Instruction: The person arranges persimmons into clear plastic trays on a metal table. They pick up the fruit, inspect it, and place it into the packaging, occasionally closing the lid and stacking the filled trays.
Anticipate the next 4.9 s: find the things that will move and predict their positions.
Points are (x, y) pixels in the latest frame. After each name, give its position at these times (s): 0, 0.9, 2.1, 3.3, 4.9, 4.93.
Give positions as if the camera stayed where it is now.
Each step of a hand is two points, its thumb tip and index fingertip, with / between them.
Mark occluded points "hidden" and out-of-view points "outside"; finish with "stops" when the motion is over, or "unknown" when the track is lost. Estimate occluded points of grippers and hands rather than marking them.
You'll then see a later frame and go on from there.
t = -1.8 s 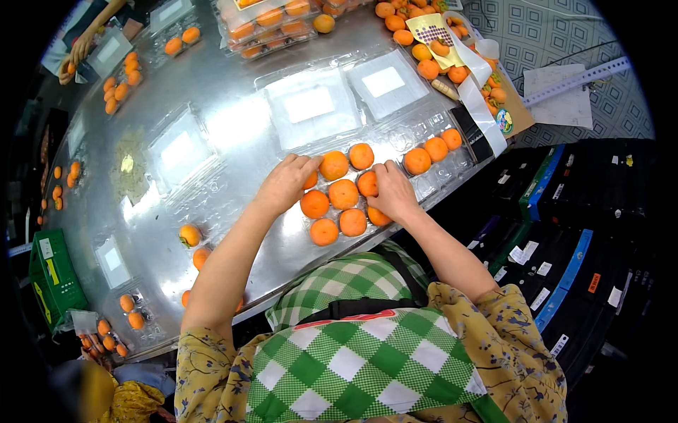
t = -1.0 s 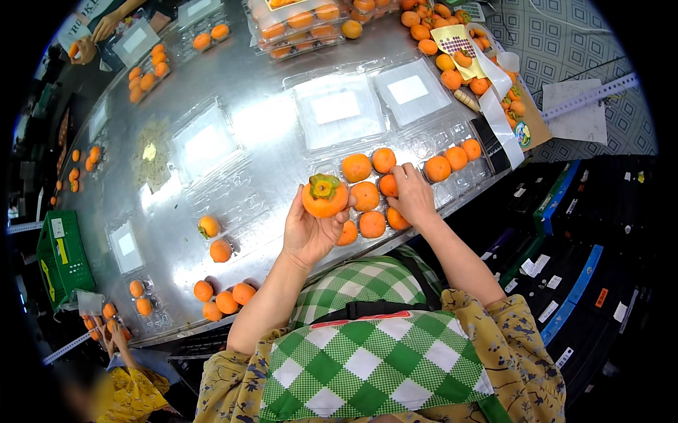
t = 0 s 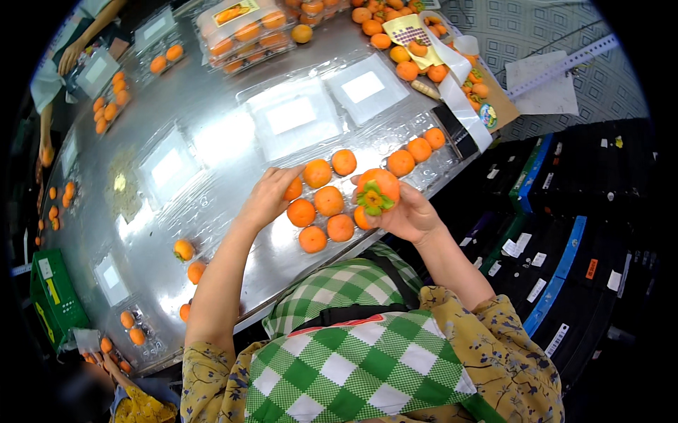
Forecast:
orange persimmon: (377, 190) (356, 185) (353, 221) (353, 189) stops
orange persimmon: (364, 218) (364, 218) (364, 218) (364, 218) (380, 230) (380, 229)
left hand: (289, 198)/(302, 165) (312, 250)/(301, 221) (336, 227)/(330, 214) (318, 253)/(313, 224) (310, 253)/(319, 231) (310, 253)/(320, 231)
right hand: (402, 183)/(360, 177) (353, 182)/(361, 182) (366, 244)/(345, 198) (357, 199)/(355, 176) (397, 246)/(372, 206) (397, 243)/(373, 206)

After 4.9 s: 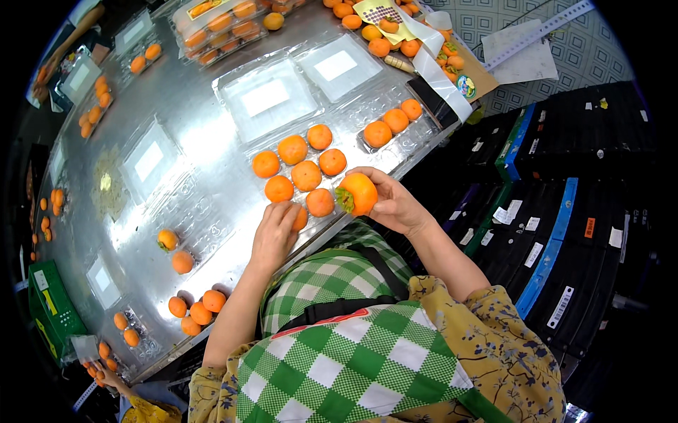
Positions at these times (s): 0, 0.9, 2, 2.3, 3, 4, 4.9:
orange persimmon: (332, 162) (332, 162) (332, 162) (332, 162) (332, 162) (332, 162) (306, 138)
orange persimmon: (356, 195) (346, 189) (341, 183) (338, 181) (338, 181) (338, 181) (324, 154)
orange persimmon: (320, 202) (320, 202) (356, 188) (394, 190) (320, 208) (306, 211) (307, 190)
clear plastic clamshell tray with nine persimmons: (305, 174) (305, 174) (305, 174) (305, 174) (305, 174) (293, 185) (289, 171)
left hand: (292, 232)/(299, 208) (295, 231)/(294, 206) (247, 182)/(234, 165) (213, 121)/(213, 128) (217, 142)/(245, 129) (258, 214)/(256, 205) (273, 157)/(252, 128)
right hand: (375, 207)/(348, 173) (352, 199)/(346, 177) (379, 182)/(333, 179) (423, 178)/(365, 177) (328, 217)/(315, 195) (344, 184)/(346, 188) (325, 190)/(329, 197)

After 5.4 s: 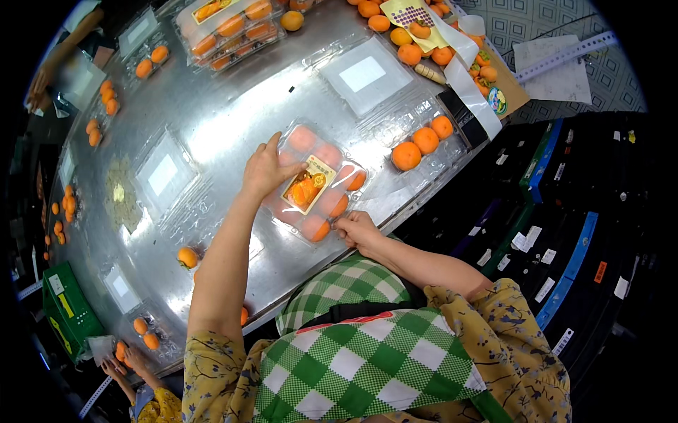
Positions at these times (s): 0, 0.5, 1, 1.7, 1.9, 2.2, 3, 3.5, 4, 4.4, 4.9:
orange persimmon: hidden (297, 278) (270, 337) (360, 357) (396, 347) (402, 369) hidden hidden hidden hidden hidden
orange persimmon: (328, 157) (317, 178) (401, 174) (551, 274) (547, 296) (521, 352) hidden hidden hidden hidden hidden
orange persimmon: (353, 178) (271, 157) (455, 108) (619, 270) (595, 288) (568, 349) hidden hidden hidden hidden hidden
orange persimmon: (335, 203) (240, 179) (209, 93) (564, 167) (567, 216) (559, 291) hidden hidden hidden hidden hidden
clear plastic clamshell tray with nine persimmons: (309, 184) (279, 238) (279, 266) (486, 296) (494, 321) (489, 391) outside outside (436, 410) (438, 407) (432, 407)
left hand: (303, 169)/(276, 136) (277, 200)/(329, 198) (271, 201)/(379, 242) (451, 296)/(487, 329) (485, 313)/(496, 346) (481, 352)/(470, 361) (474, 412)/(491, 386) (445, 409)/(477, 388) (411, 374)/(424, 344) (411, 368)/(422, 343) (394, 352)/(405, 333)
right hand: (332, 222)/(338, 230) (330, 100)/(325, 99) (419, 71)/(380, 86) (585, 232)/(563, 199) (575, 264)/(558, 242) (551, 345)/(554, 327) outside outside/(461, 422) (408, 386)/(413, 377) (410, 373)/(414, 365) (420, 373)/(424, 368)

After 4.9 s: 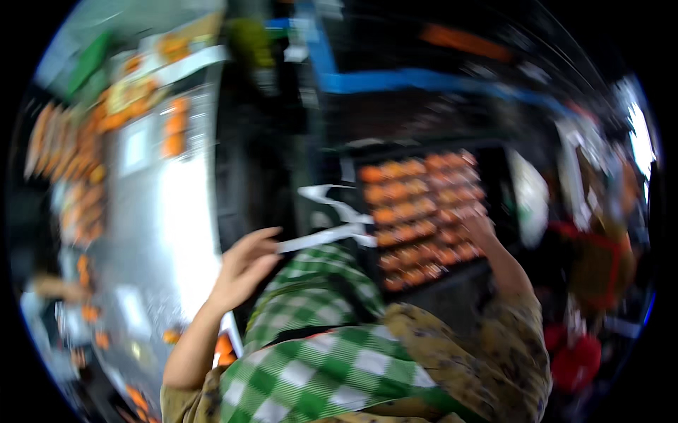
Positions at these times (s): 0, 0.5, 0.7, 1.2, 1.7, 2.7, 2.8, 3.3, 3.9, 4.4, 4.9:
yellow-orange persimmon: (171, 336) (171, 336) (171, 336) (171, 336) (171, 336) (178, 334) (176, 336) (153, 359) (150, 351) (123, 270) (110, 240)
open clear plastic clamshell tray: (149, 321) (149, 321) (149, 321) (149, 321) (149, 321) (164, 303) (165, 302) (156, 311) stops
left hand: (277, 258)/(279, 232) (276, 267)/(277, 244) (262, 276)/(261, 255) (205, 335)/(204, 325) (216, 382)/(214, 378) (190, 330)/(174, 331) (188, 331)/(173, 334) (164, 366)/(157, 348) (163, 353)/(162, 332) (186, 358)/(184, 343) (172, 344)/(177, 330)
right hand: (469, 231)/(467, 224) (484, 244)/(490, 242) (483, 219)/(489, 216) (353, 197)/(349, 187) (194, 291)/(183, 286) (196, 271)/(195, 268) (196, 271)/(194, 267) (160, 323)/(151, 319) (159, 344)/(148, 349) (131, 265)/(135, 260) (125, 232)/(122, 230)

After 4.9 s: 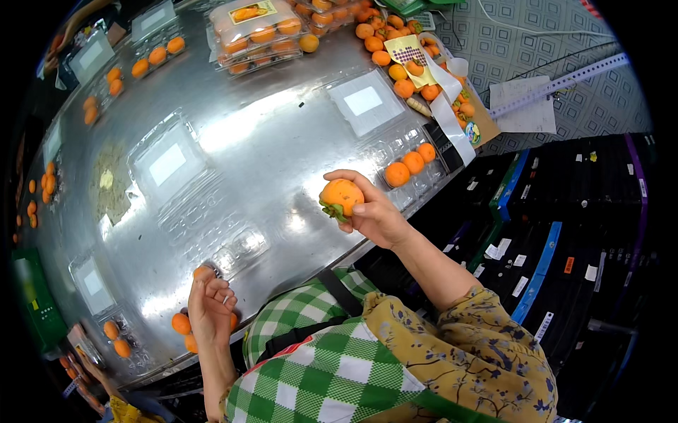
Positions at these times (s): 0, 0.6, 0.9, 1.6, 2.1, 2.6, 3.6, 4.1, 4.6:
yellow-orange persimmon: (341, 199) (399, 148) stops
orange persimmon: (203, 275) (203, 275) (203, 275) (195, 278) (221, 301) (230, 284) (227, 273) (262, 221) (274, 245)
open clear plastic clamshell tray: (191, 201) (191, 201) (191, 201) (191, 201) (191, 201) (191, 201) (191, 201) (194, 195) (245, 188)
left hand: (196, 280)/(210, 269) (186, 285)/(195, 276) (197, 290)/(189, 283) (197, 291)/(176, 265) (215, 328)/(189, 257) (205, 296)/(225, 260) (202, 281)/(222, 254) (208, 280)/(180, 267) (259, 275)/(226, 253)
right hand: (351, 209)/(328, 178) (396, 157)/(395, 140) (400, 147)/(403, 131) (336, 180)/(329, 160) (224, 284)/(212, 296) (245, 300)/(216, 272) (243, 291)/(216, 253) (279, 200)/(252, 228) (280, 260)/(267, 232)

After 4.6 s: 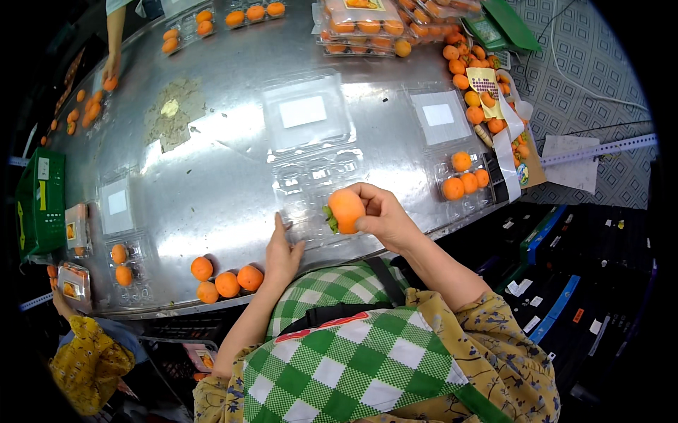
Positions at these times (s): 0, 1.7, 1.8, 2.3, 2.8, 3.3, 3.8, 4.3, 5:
orange persimmon: (345, 210) (412, 159) stops
open clear plastic clamshell tray: (312, 159) (382, 143) stops
closed labelled plastic box of persimmons: (205, 386) (205, 386) (205, 386) (219, 383) (219, 413) (139, 309) (259, 181) (268, 179) (257, 169)
left hand: (301, 245)/(274, 214) (211, 317)/(203, 309) (200, 354)/(195, 349) (213, 385)/(213, 389) (214, 422)/outside (173, 299)/(164, 277) (278, 226)/(287, 208) (274, 227)/(268, 221) (270, 202)/(267, 203)
right hand: (350, 225)/(338, 198) (434, 150)/(435, 125) (430, 142)/(430, 118) (370, 157)/(363, 139) (303, 191)/(290, 177) (306, 212)/(295, 198) (304, 230)/(296, 196) (283, 227)/(269, 193) (271, 205)/(261, 173)

